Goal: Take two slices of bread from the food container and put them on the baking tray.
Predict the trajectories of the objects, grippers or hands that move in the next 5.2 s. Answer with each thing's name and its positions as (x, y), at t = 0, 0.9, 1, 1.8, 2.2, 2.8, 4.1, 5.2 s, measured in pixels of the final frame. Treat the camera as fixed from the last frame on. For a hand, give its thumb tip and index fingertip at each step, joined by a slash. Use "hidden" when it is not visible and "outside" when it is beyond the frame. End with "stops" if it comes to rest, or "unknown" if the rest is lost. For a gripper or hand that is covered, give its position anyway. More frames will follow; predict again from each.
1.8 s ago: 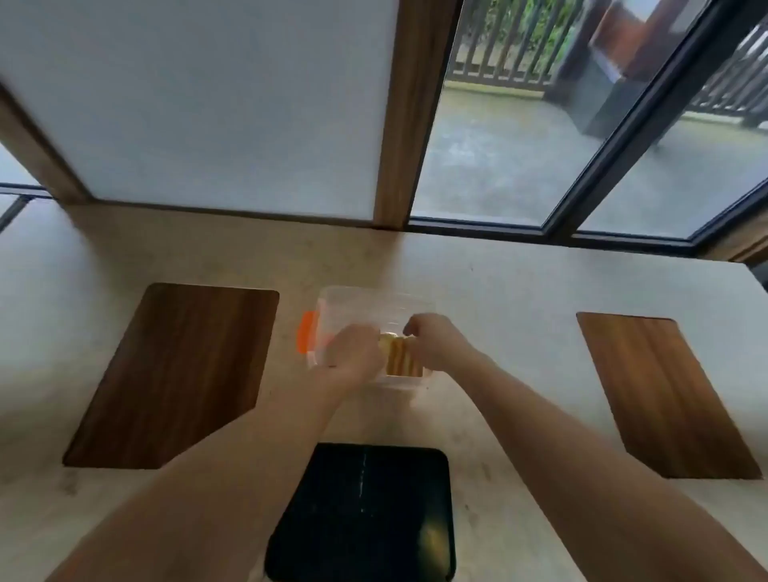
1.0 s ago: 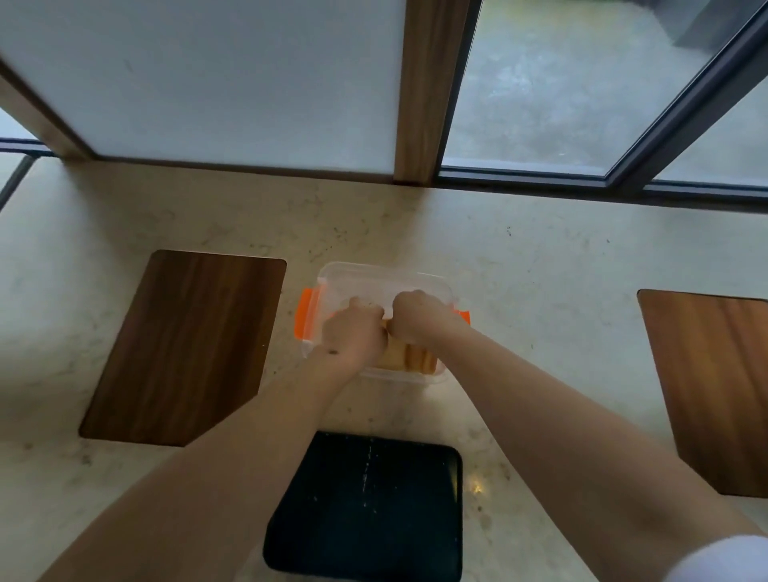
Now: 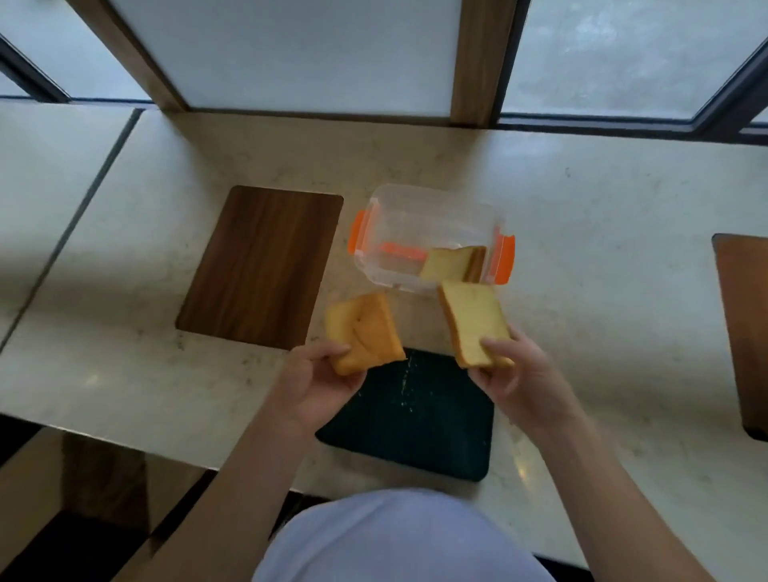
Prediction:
brown crust-end bread slice: (364, 332) (358, 378) (358, 376) (362, 369) (361, 368) (363, 369) (358, 364) (358, 364)
pale bread slice: (475, 324) (423, 399) (421, 402) (404, 405) (402, 406) (417, 407) (381, 408) (364, 421)
left hand: (353, 350)/(358, 327) (355, 357)/(369, 347) (351, 353)/(365, 342) (341, 386)/(371, 362) (345, 389)/(369, 358) (369, 402)/(371, 344) (355, 391)/(340, 354) (345, 410)/(326, 420)
right hand: (478, 342)/(466, 315) (413, 410)/(418, 395) (413, 413)/(418, 398) (398, 416)/(404, 399) (396, 415)/(404, 398) (411, 420)/(416, 402) (392, 410)/(387, 399) (385, 425)/(391, 415)

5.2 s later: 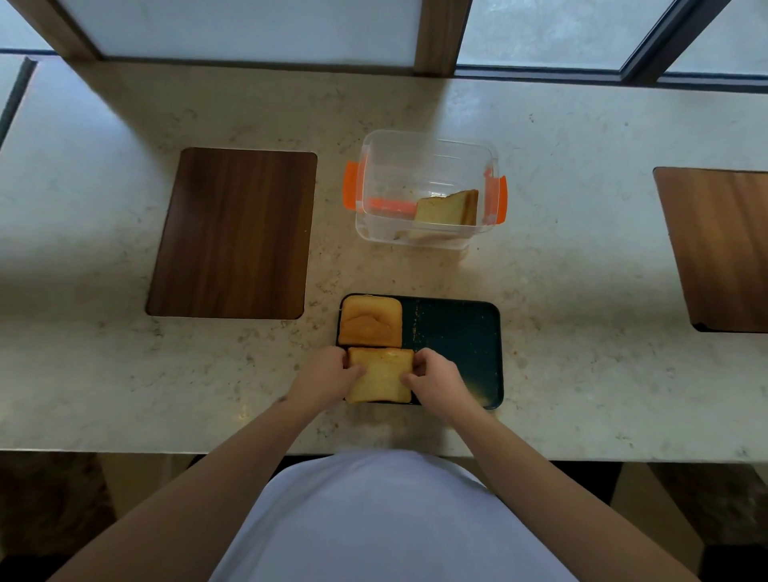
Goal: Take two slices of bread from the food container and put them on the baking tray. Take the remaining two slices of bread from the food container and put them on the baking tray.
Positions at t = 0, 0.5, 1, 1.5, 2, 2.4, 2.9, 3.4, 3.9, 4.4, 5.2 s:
pale bread slice: (439, 211) (439, 211) (439, 211) (439, 211) (439, 211) (437, 212) (424, 192) (429, 205) (391, 329) (398, 350) (413, 350)
pale bread slice: (469, 208) (469, 208) (469, 208) (469, 208) (469, 208) (468, 202) (450, 203) (516, 160) (483, 340) (478, 326) (486, 325)
left hand: (364, 365)/(349, 377) (358, 358)/(348, 359) (345, 362)/(340, 346) (435, 190)/(440, 177) (422, 205)/(428, 207) (430, 211)/(430, 200) (399, 187)/(404, 191) (420, 223)/(411, 208) (387, 338)/(374, 326) (392, 357)/(379, 340) (406, 357)/(396, 339)
right hand: (404, 374)/(406, 364) (409, 371)/(413, 371) (399, 373)/(402, 370) (474, 186)/(465, 184) (453, 188)/(451, 195) (448, 191)/(457, 198) (448, 205)/(458, 198) (512, 183)/(513, 183) (467, 354)/(464, 355) (460, 336)/(458, 340) (464, 352)/(463, 354)

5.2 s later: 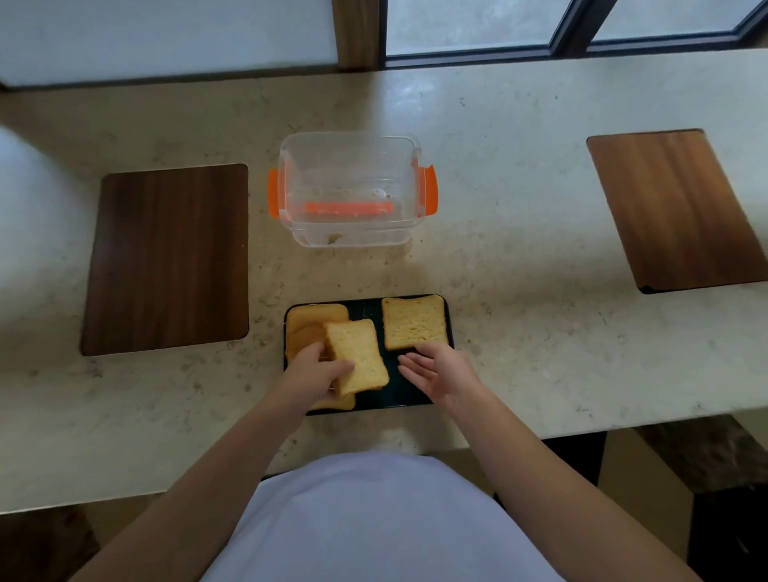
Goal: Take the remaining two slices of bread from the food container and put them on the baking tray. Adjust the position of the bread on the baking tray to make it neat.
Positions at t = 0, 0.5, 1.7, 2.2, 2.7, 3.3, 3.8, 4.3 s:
pale bread slice: (356, 355) (391, 336) (420, 375) (419, 370) (422, 377) (423, 376) (420, 370) (420, 370)
left hand: (353, 362)/(345, 344) (395, 357)/(384, 330) (394, 388)/(389, 384) (387, 371)/(381, 365) (390, 351)/(386, 358) (386, 367)/(386, 364) (336, 346)/(337, 338) (298, 352)/(290, 338)
right hand: (413, 348)/(414, 350) (407, 346)/(411, 336) (437, 362)/(444, 353) (444, 359)/(448, 341) (446, 354)/(445, 348) (454, 359)/(457, 347) (438, 347)/(440, 330) (346, 339)/(359, 326)

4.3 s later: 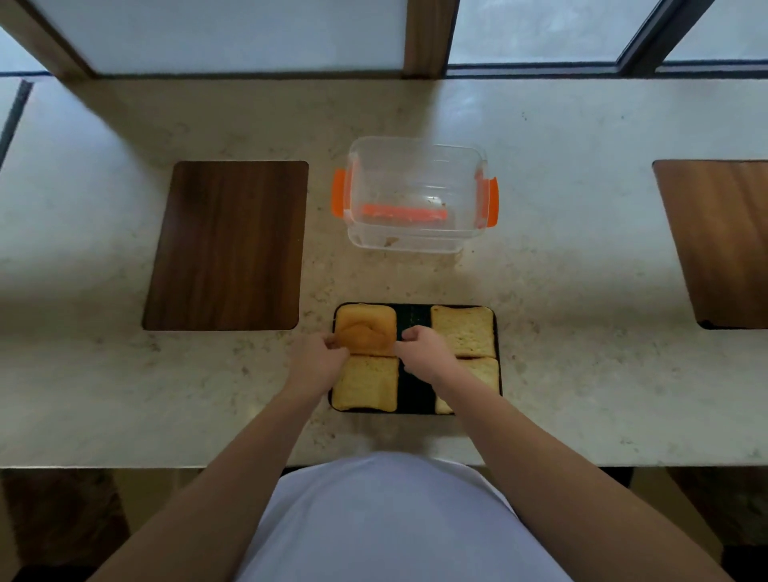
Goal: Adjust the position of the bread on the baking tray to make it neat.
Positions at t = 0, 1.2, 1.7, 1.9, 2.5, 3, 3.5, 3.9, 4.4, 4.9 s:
pale bread slice: (365, 383) (365, 383) (365, 383) (369, 380) (372, 384) (372, 384) (397, 374) stops
left hand: (346, 349)/(338, 334) (364, 338)/(359, 325) (350, 353)/(341, 329) (343, 389)/(353, 386) (352, 382)/(355, 380) (358, 371)/(360, 366) (407, 349)/(396, 325) (442, 342)/(423, 321) (440, 337)/(415, 320) (439, 389)/(421, 359)
right hand: (394, 342)/(405, 329) (396, 341)/(404, 330) (410, 354)/(417, 353) (406, 382)/(415, 383) (413, 376)/(414, 367) (408, 359)/(410, 341) (459, 335)/(468, 320) (475, 340)/(492, 330) (463, 337)/(476, 328) (493, 378)/(499, 366)

